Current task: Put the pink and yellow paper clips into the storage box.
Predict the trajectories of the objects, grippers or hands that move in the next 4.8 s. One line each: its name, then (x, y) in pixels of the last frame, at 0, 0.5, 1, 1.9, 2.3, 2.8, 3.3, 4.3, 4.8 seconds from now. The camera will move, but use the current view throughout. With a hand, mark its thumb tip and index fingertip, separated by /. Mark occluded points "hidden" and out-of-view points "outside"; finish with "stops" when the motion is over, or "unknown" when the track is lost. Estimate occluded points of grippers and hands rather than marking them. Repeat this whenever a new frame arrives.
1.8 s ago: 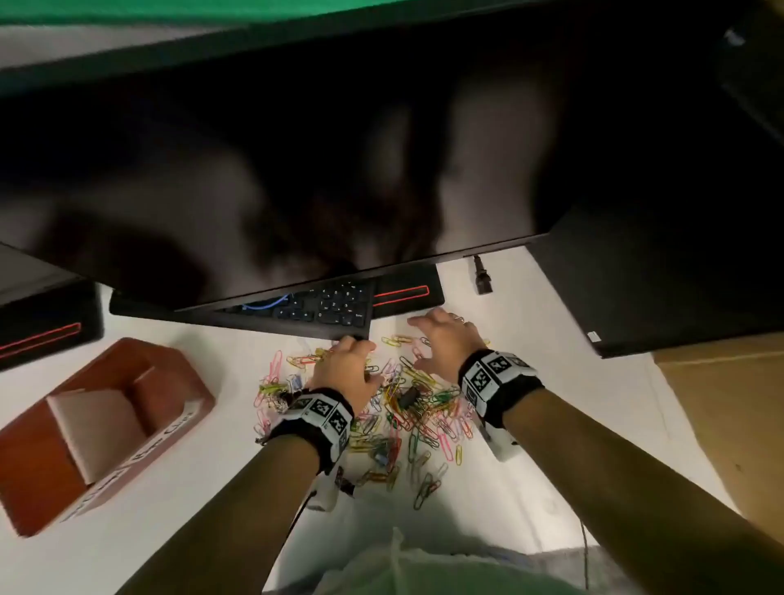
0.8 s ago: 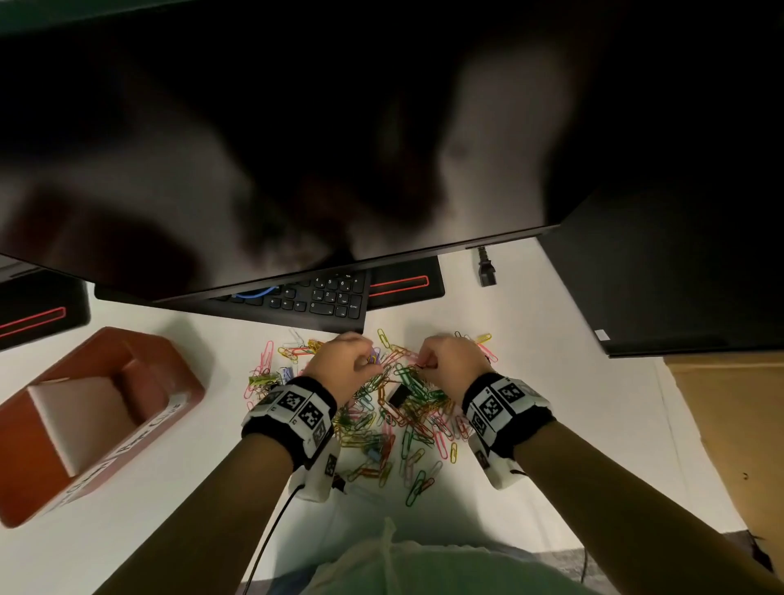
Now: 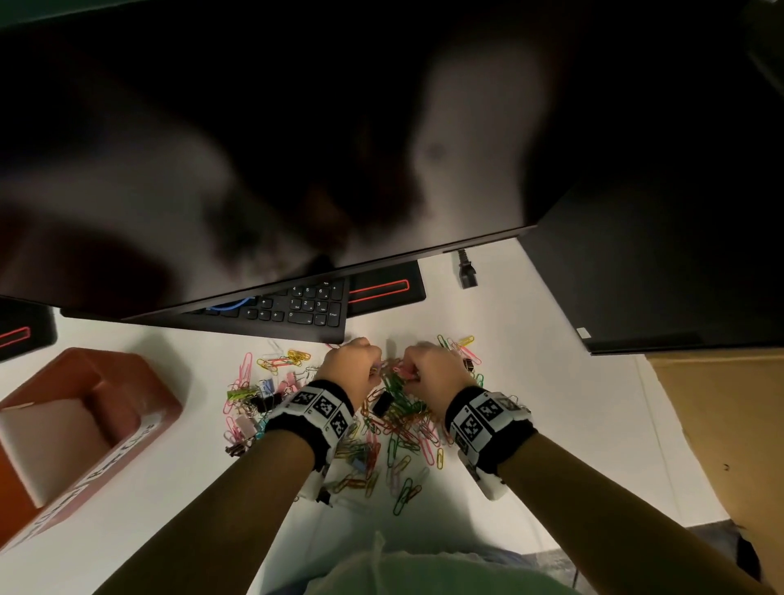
bunch of yellow and pink paper clips: (381, 366) (366, 363) (190, 377) (101, 387) (101, 387) (101, 387) (101, 387) (101, 387) hidden
pink paper clip: (402, 369) (399, 370) (313, 371) (133, 404) (133, 404) (133, 404) (133, 404) hidden hidden
pink paper clip: hidden hidden hidden (251, 366) (251, 366) (251, 366) (259, 369) (138, 420) (46, 429)
bunch of yellow and pink paper clips: hidden hidden hidden hidden (261, 366) (261, 366) (273, 378) (151, 417) (19, 439)
left hand: (378, 373)/(376, 369) (371, 368)/(374, 363) (182, 411)/(168, 419) (192, 407)/(190, 383) (222, 374)/(223, 351) (249, 377)/(237, 363) (246, 376)/(246, 373) (139, 439)/(125, 438) (16, 463)/(23, 435)
right hand: (407, 385)/(407, 373) (398, 386)/(395, 373) (274, 420)/(273, 410) (261, 385)/(256, 366) (288, 359)/(281, 341) (272, 372)/(263, 349) (294, 376)/(283, 373) (171, 412)/(161, 400) (42, 435)/(47, 408)

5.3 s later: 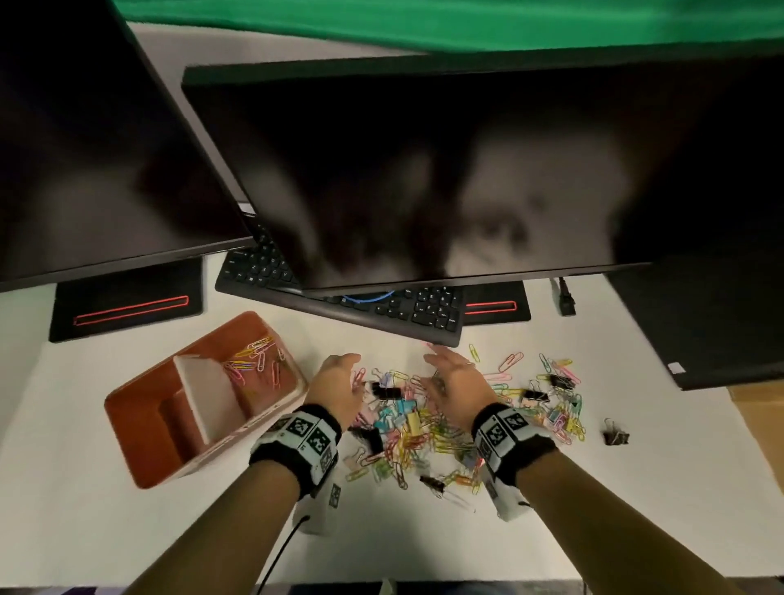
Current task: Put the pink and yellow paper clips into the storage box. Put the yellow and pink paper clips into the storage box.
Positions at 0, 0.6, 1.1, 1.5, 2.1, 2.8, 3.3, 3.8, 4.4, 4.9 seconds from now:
bunch of pink paper clips: hidden hidden (360, 377) (367, 374) (352, 413) (355, 416) (352, 417) (243, 359) hidden hidden
small bunch of colored paper clips: hidden hidden (418, 379) (417, 372) (414, 376) (415, 380) (421, 376) (277, 345) hidden hidden
left hand: (357, 383)/(357, 350) (360, 370)/(366, 372) (362, 377)/(357, 365) (360, 368)/(363, 367) (342, 413)/(359, 395) (347, 411)/(347, 412) (348, 416)/(350, 416) (243, 369)/(243, 367) (320, 425)/(318, 411) (367, 466)/(358, 445)
right hand: (424, 380)/(425, 356) (432, 381)/(429, 371) (426, 379)/(422, 374) (423, 372)/(416, 360) (412, 381)/(405, 370) (421, 384)/(415, 378) (427, 381)/(420, 380) (275, 357)/(264, 350) (394, 362)/(379, 350) (402, 365)/(386, 360)

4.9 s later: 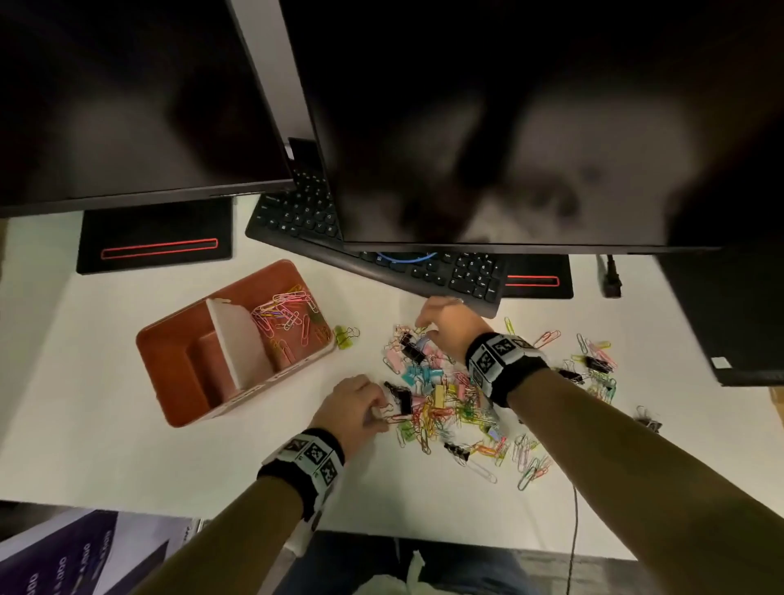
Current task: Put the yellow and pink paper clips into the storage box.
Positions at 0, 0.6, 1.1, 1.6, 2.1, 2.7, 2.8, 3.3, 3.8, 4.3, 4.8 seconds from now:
small bunch of pink paper clips: hidden hidden hidden hidden hidden (407, 422) (414, 415) (404, 409) (404, 408) (286, 318) hidden
small bunch of yellow paper clips: hidden hidden hidden hidden hidden (492, 389) (485, 410) (464, 400) (469, 385) (329, 325) hidden
pale pink binder clip: (381, 413) (364, 387) (369, 380) (375, 385) (372, 383) (368, 380) (368, 380) (368, 380) (368, 380) (368, 380) hidden
left hand: (392, 428)/(383, 406) (372, 400)/(366, 382) (364, 400)/(366, 399) (374, 413)/(377, 414) (397, 411)/(400, 404) (402, 427)/(410, 412) (404, 424)/(407, 417) (400, 410)/(401, 405) (398, 412)/(399, 412) (284, 325)/(279, 320) (385, 371)/(390, 350)
right hand: (434, 331)/(417, 324) (458, 354)/(453, 349) (457, 359)/(454, 360) (491, 390)/(483, 364) (460, 370)/(455, 363) (496, 393)/(495, 391) (489, 420)/(489, 420) (472, 402)/(469, 403) (471, 391)/(467, 385) (331, 334)/(326, 322) (432, 354)/(416, 333)

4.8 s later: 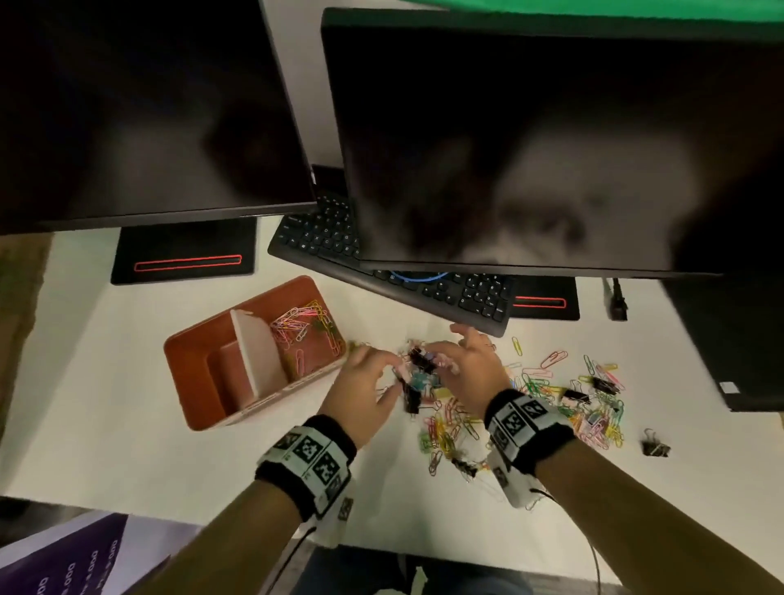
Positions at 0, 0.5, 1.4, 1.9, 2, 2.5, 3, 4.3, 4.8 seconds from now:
bunch of pink and orange paper clips: hidden hidden hidden (396, 380) (397, 384) (424, 398) (429, 432) (430, 438) (417, 423)
large black binder clip: (412, 399) (408, 423) (406, 430) (406, 430) (406, 430) (406, 430) (395, 399) (395, 381) (395, 381)
black binder clip: (423, 361) (453, 350) stops
left hand: (397, 383)/(402, 363) (411, 404)/(399, 362) (406, 360)/(399, 342) (393, 374)/(401, 368) (395, 374)/(399, 372) (425, 395)/(422, 389) (431, 434)/(424, 434) (426, 441)/(427, 435) (417, 424)/(416, 421)
right hand: (442, 370)/(426, 349) (463, 358)/(458, 351) (490, 375)/(476, 362) (464, 377)/(454, 369) (465, 378)/(460, 375) (471, 379)/(456, 378) (481, 424)/(462, 410) (477, 412)/(470, 411) (481, 417)/(475, 418)

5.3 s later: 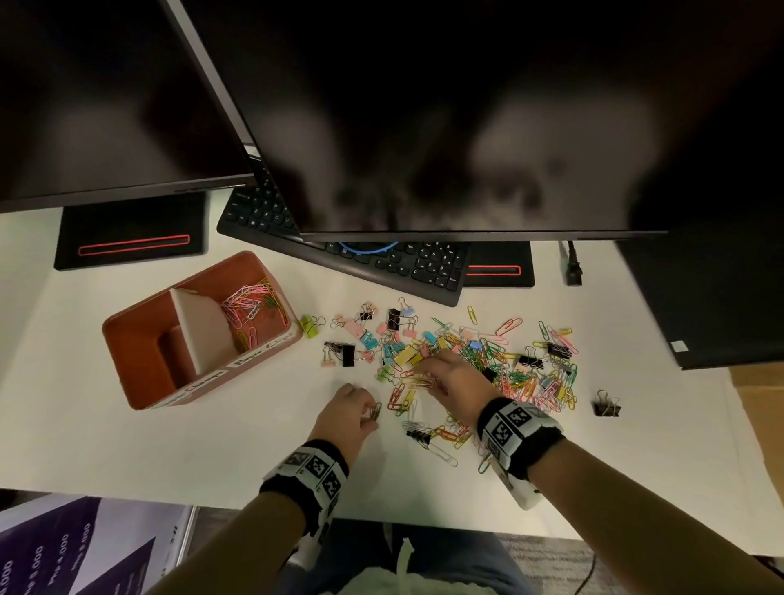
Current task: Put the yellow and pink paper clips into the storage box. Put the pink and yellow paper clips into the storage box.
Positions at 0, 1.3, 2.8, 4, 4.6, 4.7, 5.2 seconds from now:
bunch of pink and orange paper clips: (375, 411) (384, 391) hidden hidden hidden hidden hidden
bunch of yellow paper clips: (420, 378) (428, 362) (263, 319) stops
yellow binder clip: (405, 355) (405, 355) (401, 356) (403, 349) (403, 349) (403, 349) (418, 334)
left hand: (375, 418)/(372, 407) (375, 389)/(374, 386) (350, 362)/(353, 342) (352, 335)/(356, 334) (358, 345)/(359, 346) (379, 365)/(385, 350) (360, 375)/(360, 369)
right hand: (433, 387)/(414, 368) (437, 363)/(434, 358) (418, 366)/(405, 367) (422, 403)/(414, 400) (424, 397)/(419, 394) (426, 389)/(420, 384) (435, 369)/(419, 336)

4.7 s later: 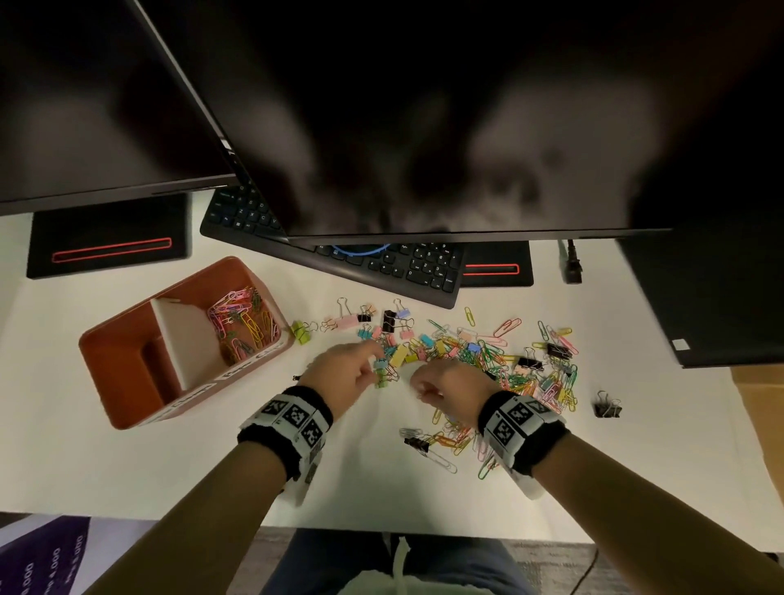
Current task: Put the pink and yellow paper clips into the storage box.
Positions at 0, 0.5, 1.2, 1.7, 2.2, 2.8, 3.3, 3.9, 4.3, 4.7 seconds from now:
small bunch of pink paper clips: hidden (370, 384) (394, 407) (410, 423) (405, 408) (396, 362) (395, 357) (286, 336) (203, 312) hidden
small bunch of colored paper clips: hidden hidden (432, 410) (434, 409) (439, 398) (429, 374) (428, 366) (344, 308) (227, 304) hidden
yellow binder clip: (399, 355) (414, 338) stops
left hand: (375, 372)/(381, 357) (355, 383)/(354, 377) (376, 369)/(371, 368) (411, 427)/(413, 412) (401, 396)/(401, 394) (398, 365)/(389, 348) (392, 358)/(391, 357) (293, 338)/(287, 336) (194, 321)/(208, 308) (353, 351)/(361, 330)
right hand: (424, 395)/(418, 390) (433, 375)/(415, 341) (438, 410)/(431, 407) (435, 409)/(433, 405) (444, 396)/(439, 397) (439, 374)/(436, 377) (432, 377)/(432, 374) (339, 318)/(332, 307) (229, 285)/(226, 280) (426, 341)/(420, 324)

